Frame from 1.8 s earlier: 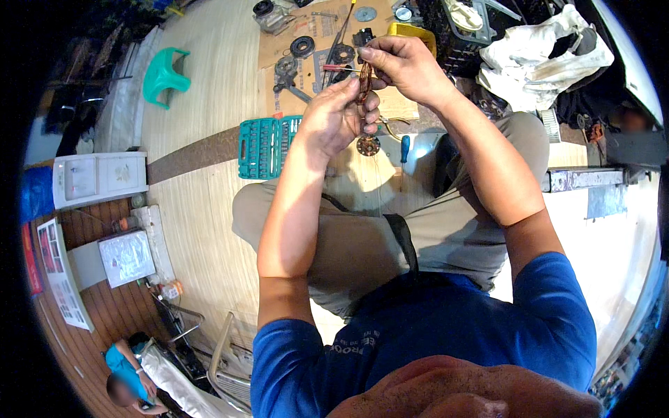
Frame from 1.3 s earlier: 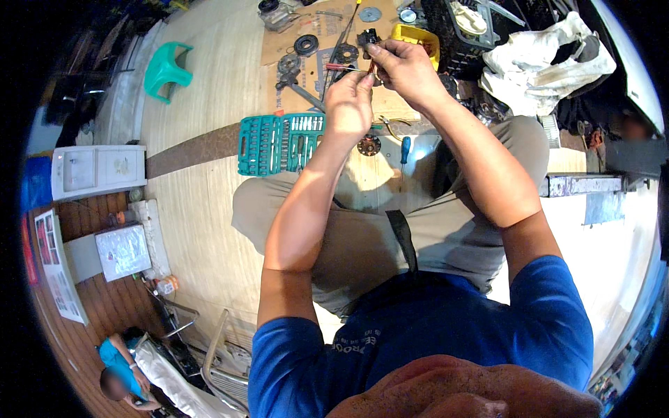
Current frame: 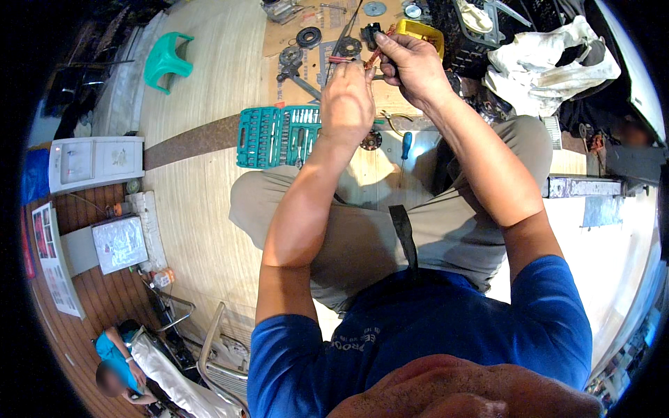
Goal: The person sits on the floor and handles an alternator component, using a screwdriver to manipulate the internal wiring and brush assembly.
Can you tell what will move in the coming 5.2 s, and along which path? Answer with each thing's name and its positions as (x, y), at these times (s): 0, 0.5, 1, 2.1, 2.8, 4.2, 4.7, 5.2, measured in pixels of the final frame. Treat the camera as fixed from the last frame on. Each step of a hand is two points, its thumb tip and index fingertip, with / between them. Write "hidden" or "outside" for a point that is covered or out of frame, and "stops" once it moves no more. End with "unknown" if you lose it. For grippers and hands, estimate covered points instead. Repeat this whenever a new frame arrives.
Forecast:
twisted copper wire bundle: (372, 59) (375, 47) (368, 48) (354, 73) (359, 64) (366, 86) (346, 63) (355, 62)
left hand: (369, 72)/(362, 72) (367, 64)/(367, 69) (362, 70)/(380, 77) (344, 76)/(349, 63) (351, 71)/(349, 64) (353, 88)/(357, 81) (339, 67)/(341, 63) (351, 69)/(351, 62)
right hand: (378, 37)/(376, 50) (362, 50)/(363, 58) (361, 58)/(358, 59) (362, 70)/(361, 85) (376, 69)/(379, 64) (369, 82)/(368, 76) (361, 79)/(362, 74) (364, 70)/(364, 67)

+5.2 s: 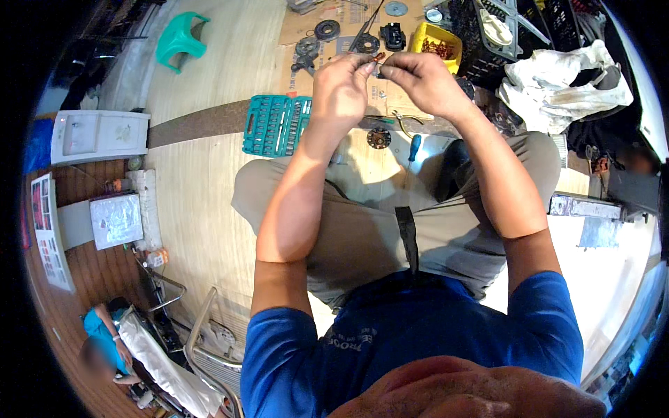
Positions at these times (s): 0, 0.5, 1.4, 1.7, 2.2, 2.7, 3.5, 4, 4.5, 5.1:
twisted copper wire bundle: (377, 60) (373, 66) (388, 58) (384, 59) (393, 58) (401, 56) (388, 60) (387, 61) (388, 60) (385, 55)
left hand: (372, 66)/(373, 60) (352, 58)/(367, 66) (384, 70)/(397, 78) (382, 70)/(376, 68) (386, 68)/(399, 81) (393, 70)/(401, 77) (383, 73)/(392, 80) (380, 72)/(393, 79) (378, 72)/(376, 71) (376, 76)/(373, 74)
right hand: (385, 68)/(384, 66) (389, 57)/(383, 57) (392, 51)/(388, 54) (391, 51)/(393, 53) (395, 50)/(390, 48) (404, 49)/(400, 48) (388, 53)/(385, 58) (388, 58)/(385, 63) (385, 60)/(383, 60) (384, 64)/(383, 62)

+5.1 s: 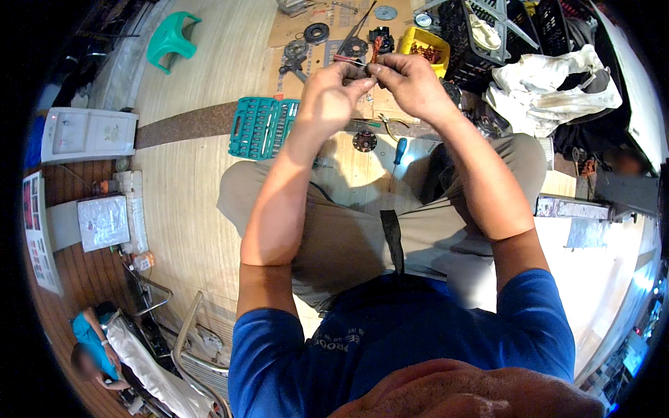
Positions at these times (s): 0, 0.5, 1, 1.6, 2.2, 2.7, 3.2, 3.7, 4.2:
twisted copper wire bundle: (375, 56) (347, 63) (331, 56) (314, 52) (308, 60) (315, 58) (327, 55) (360, 63) (367, 62)
left hand: (366, 77)/(363, 76) (346, 54)/(353, 50) (311, 46)/(320, 46) (303, 44)/(309, 45) (295, 46)/(302, 47) (310, 49)/(303, 48) (326, 51)/(317, 47) (357, 70)/(354, 62) (359, 69)/(358, 57)
right hand: (374, 65)/(373, 63) (371, 67)/(374, 65) (355, 78)/(354, 81) (348, 89)/(348, 90) (346, 84)/(343, 78) (334, 71)/(334, 79) (357, 68)/(355, 64) (370, 68)/(370, 68) (373, 71)/(376, 67)

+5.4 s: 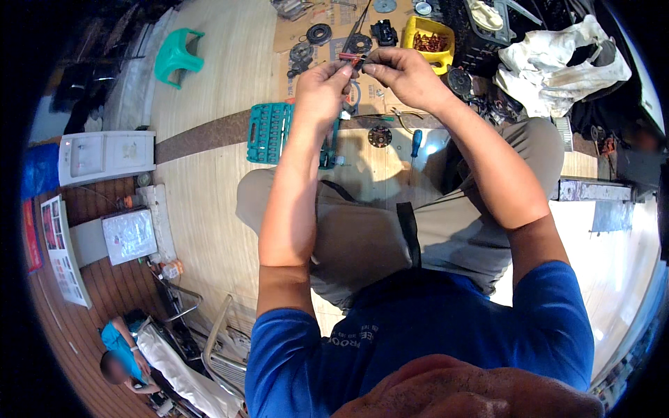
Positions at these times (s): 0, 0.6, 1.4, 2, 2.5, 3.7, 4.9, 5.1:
twisted copper wire bundle: (352, 64) (352, 67) (357, 69) (365, 66) (366, 63) (374, 56) (370, 55) (370, 52)
left hand: (349, 65)/(354, 75) (345, 69)/(344, 75) (359, 76)/(356, 72) (365, 77)/(360, 73) (365, 80)/(364, 76) (365, 77)/(369, 77) stops
right hand: (367, 70)/(367, 64) (359, 80)/(359, 76) (365, 63)/(361, 58) (368, 55)/(368, 51) (365, 57)/(365, 53) (366, 62)/(363, 61) (364, 62)/(364, 59) (360, 65)/(359, 60)

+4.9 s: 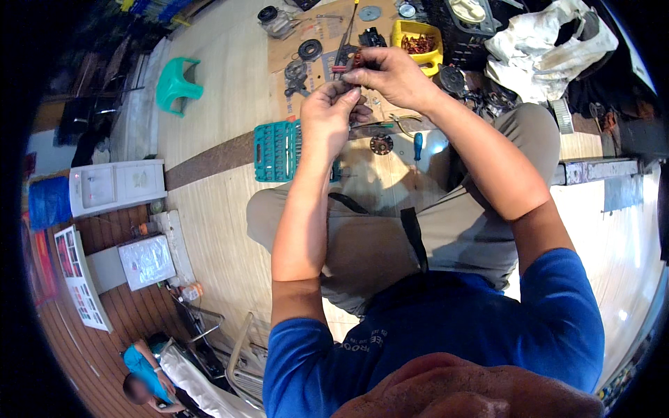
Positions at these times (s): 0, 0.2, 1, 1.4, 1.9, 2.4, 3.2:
twisted copper wire bundle: (355, 67) (354, 64) (353, 61) (354, 62) (373, 81) (430, 49) hidden
left hand: (353, 89)/(358, 87) (354, 91)/(359, 89) (345, 91)/(351, 89) (353, 89)/(356, 90) (346, 93)/(332, 87) (360, 125)/(350, 109) (232, 190)/(238, 203)
right hand: (350, 74)/(350, 71) (346, 78)/(345, 74) (345, 78)/(345, 73) (345, 77)/(347, 72) (366, 77)/(373, 86) (421, 48)/(435, 52) unknown

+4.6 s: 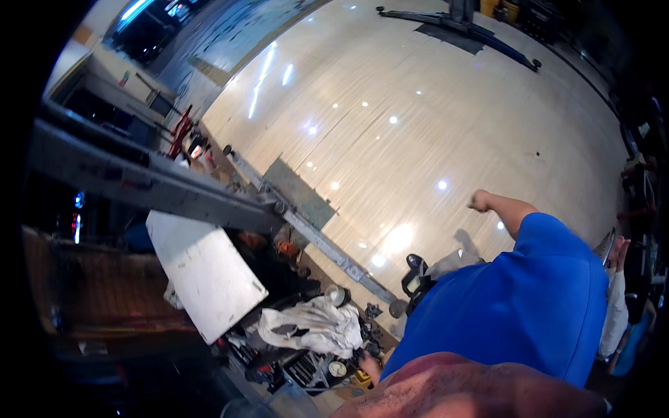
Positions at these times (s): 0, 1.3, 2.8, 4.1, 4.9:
left hand: (366, 346)/(370, 345) (334, 59)/(333, 61) (311, 20)/(311, 22) outside outside
right hand: (467, 207)/(478, 210) (440, 80)/(441, 87) outside outside outside

